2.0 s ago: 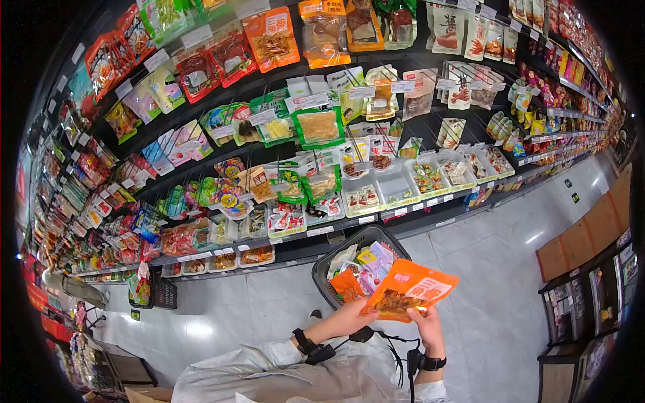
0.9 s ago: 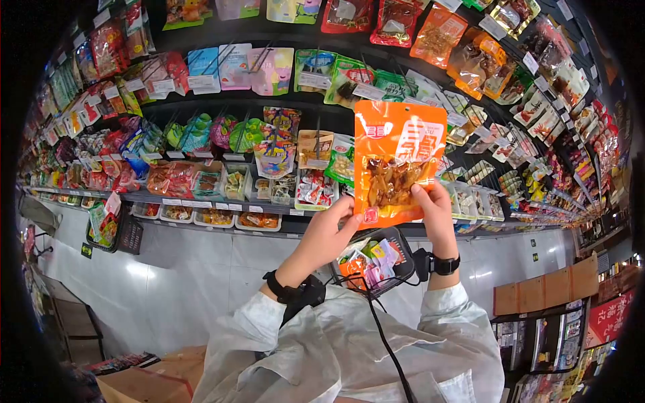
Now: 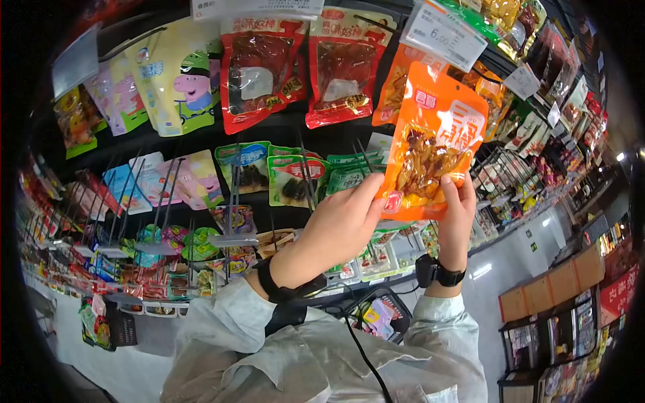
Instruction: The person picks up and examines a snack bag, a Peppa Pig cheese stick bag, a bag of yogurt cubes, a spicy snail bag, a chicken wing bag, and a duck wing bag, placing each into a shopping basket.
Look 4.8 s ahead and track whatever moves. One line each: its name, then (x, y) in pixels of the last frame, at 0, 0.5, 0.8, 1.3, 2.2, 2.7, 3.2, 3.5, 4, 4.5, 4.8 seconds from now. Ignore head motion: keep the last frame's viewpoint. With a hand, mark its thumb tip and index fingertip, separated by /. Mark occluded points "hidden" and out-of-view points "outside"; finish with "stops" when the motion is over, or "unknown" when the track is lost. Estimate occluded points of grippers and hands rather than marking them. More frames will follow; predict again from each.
orange snack bag: (433, 143) (456, 136) (466, 135) (465, 128) (422, 96) (408, 120) stops
left hand: (380, 202)/(381, 182) (400, 213)/(403, 150) (403, 222)/(406, 155) (412, 207)/(411, 140) (388, 231)/(390, 178) (275, 310)/(279, 291) (295, 336)/(300, 329) (346, 350)/(349, 343) (404, 380)/(405, 373) (395, 340)/(394, 335) (382, 332)/(379, 328)
right hand: (447, 177)/(447, 163) (467, 166)/(470, 152) (470, 170)/(474, 157) (472, 158)/(475, 144) (430, 108)/(430, 110) (453, 191)/(456, 178) (390, 376)/(388, 377) outside outside (427, 372)/(425, 371) (425, 340)/(423, 340)

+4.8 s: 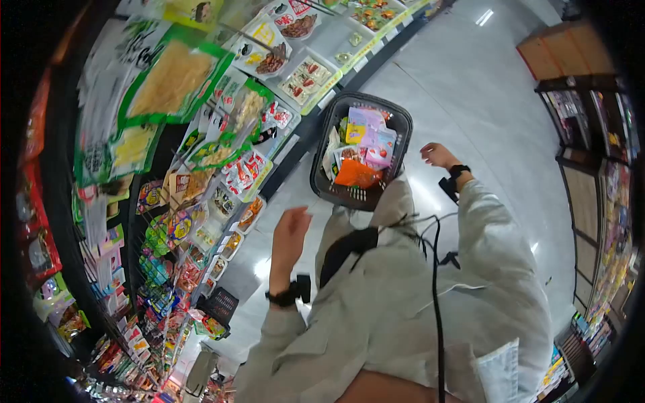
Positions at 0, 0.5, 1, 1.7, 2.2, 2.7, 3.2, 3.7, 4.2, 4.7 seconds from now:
purple Peppa Pig cheese stick bag: (364, 127) (364, 127) (372, 115) (390, 214) (372, 322) (357, 334) (257, 361) (228, 357) (182, 332) (163, 316)
left hand: (307, 218)/(305, 210) (313, 232)/(310, 229) (324, 227)/(320, 221) (350, 257)/(325, 203) (382, 341)/(366, 322) (362, 349)/(346, 336) (269, 369)/(260, 362) (247, 366)/(240, 360) (203, 343)/(198, 337) (181, 333)/(174, 326)
right hand: (423, 155)/(421, 154) (360, 132)/(358, 135) (381, 124)/(379, 128) (405, 247)/(382, 236) (411, 306)/(398, 304) (378, 338)/(362, 326) (267, 365)/(259, 358) (225, 358)/(222, 351) (176, 330)/(174, 325) (161, 314)/(160, 309)

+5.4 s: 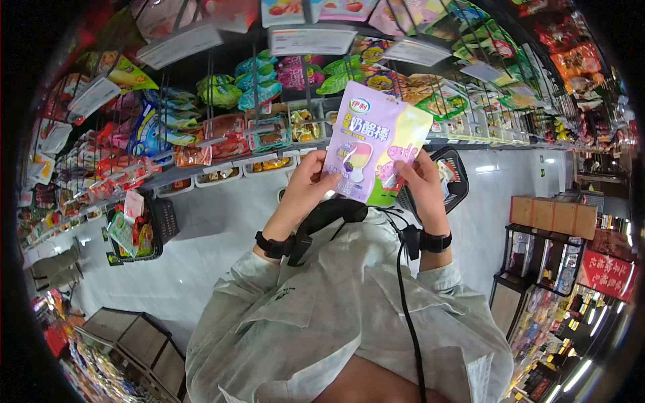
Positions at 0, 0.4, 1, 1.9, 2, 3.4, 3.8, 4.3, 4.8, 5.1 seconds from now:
purple Peppa Pig cheese stick bag: (376, 146) (404, 178) (444, 225) (433, 243) (436, 240) (472, 167) (495, 30) hidden hidden hidden
left hand: (340, 177)/(336, 161) (389, 201)/(383, 184) (439, 248)/(435, 232) (433, 255)/(426, 240) (435, 255)/(428, 240) (444, 222)/(444, 187) (467, 125)/(452, 70) outside unknown
right hand: (398, 166)/(398, 151) (425, 194)/(423, 177) (456, 227)/(454, 215) (447, 241)/(445, 232) (448, 241)/(447, 231) (501, 203)/(503, 180) (503, 131)/(520, 92) (528, 37)/(542, 20) (534, 16)/(543, 4) (529, 15)/(540, 1)

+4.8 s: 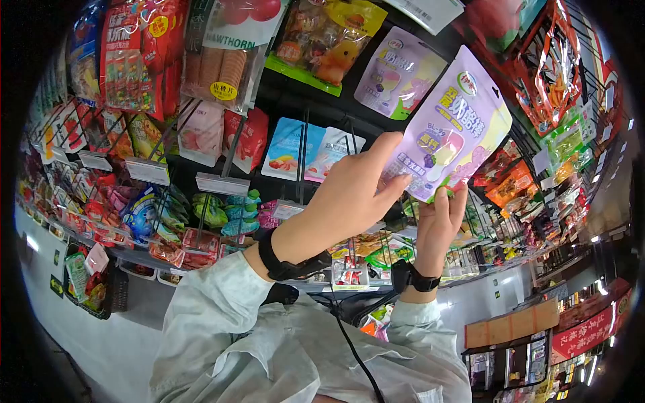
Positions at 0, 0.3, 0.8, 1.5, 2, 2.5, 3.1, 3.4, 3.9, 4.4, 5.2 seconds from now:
purple Peppa Pig cheese stick bag: (448, 128) (448, 129) (436, 113) (401, 99) stops
blue and pink strawberry yogurt cubes bag: hidden hidden hidden hidden (388, 333) (388, 333) (388, 333) (388, 333) (388, 333) (387, 331) (404, 329)
left hand: (405, 180)/(400, 142) (402, 181)/(395, 144) (395, 166)/(381, 117) (343, 283)/(354, 260) (286, 315)/(288, 313) (389, 378)/(388, 374) (429, 358)/(427, 358) (440, 335)/(438, 335) (430, 320)/(426, 321) (429, 336)/(425, 336) (436, 336)/(433, 334)
right hand: (442, 188)/(456, 171) (440, 189)/(453, 171) (427, 164)/(433, 151) (415, 180)/(410, 165) (407, 366)/(405, 364) outside outside outside (421, 355)/(419, 356) (393, 328)/(392, 326) (409, 330)/(408, 330)

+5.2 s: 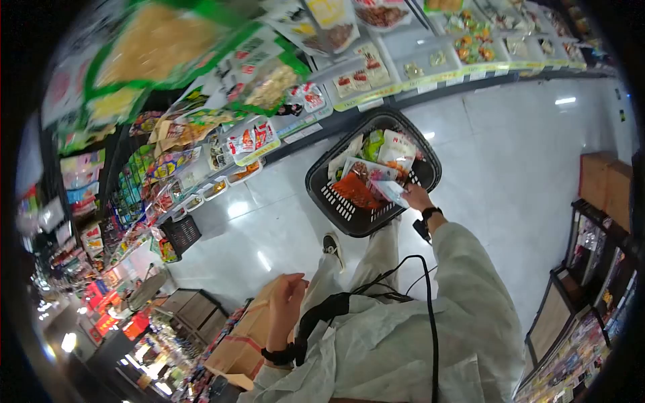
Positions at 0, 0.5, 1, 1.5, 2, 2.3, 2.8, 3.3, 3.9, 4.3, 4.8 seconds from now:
blue and pink strawberry yogurt cubes bag: (391, 191) (361, 253) (218, 350) (222, 363) (190, 346) (170, 337) (138, 298) (119, 268) (114, 262) (116, 266) (114, 258)
left hand: (301, 284)/(302, 277) (244, 315)/(245, 307) (220, 349)/(207, 338) (231, 366)/(221, 351) (203, 346)/(197, 333) (181, 337)/(175, 323) (152, 307)/(149, 295) (132, 280)/(130, 267) (126, 271)/(126, 258) (125, 273)/(126, 260) (125, 272)/(122, 256)
right hand: (400, 194)/(405, 192) (382, 261)/(390, 261) (237, 351)/(236, 344) (215, 364)/(213, 359) (182, 343)/(181, 339) (162, 332)/(160, 329) (128, 289)/(127, 285) (114, 265)/(109, 251) (124, 281)/(117, 258) (129, 287)/(121, 264) (126, 279)/(118, 254)

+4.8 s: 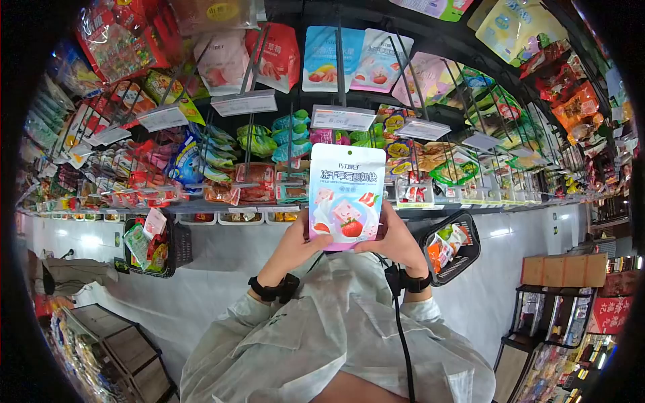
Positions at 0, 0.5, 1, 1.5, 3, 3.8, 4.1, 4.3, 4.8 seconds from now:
blue and pink strawberry yogurt cubes bag: (346, 196) (338, 193) (351, 188) (353, 187) (343, 200) (373, 178) (383, 172) (386, 170) (394, 161)
left hand: (331, 237)/(320, 208) (339, 237)/(325, 205) (348, 232)/(331, 200) (342, 225)/(331, 202) (334, 234)/(324, 214) (339, 207)/(330, 183) (341, 203)/(339, 184) (341, 204)/(339, 181) (350, 191)/(348, 170)
right hand: (356, 249)/(372, 197) (358, 235)/(365, 190) (368, 229)/(374, 187) (370, 226)/(373, 187) (364, 232)/(366, 198) (389, 199)/(386, 187) (395, 193)/(391, 182) (397, 194)/(396, 179) (402, 187)/(406, 167)

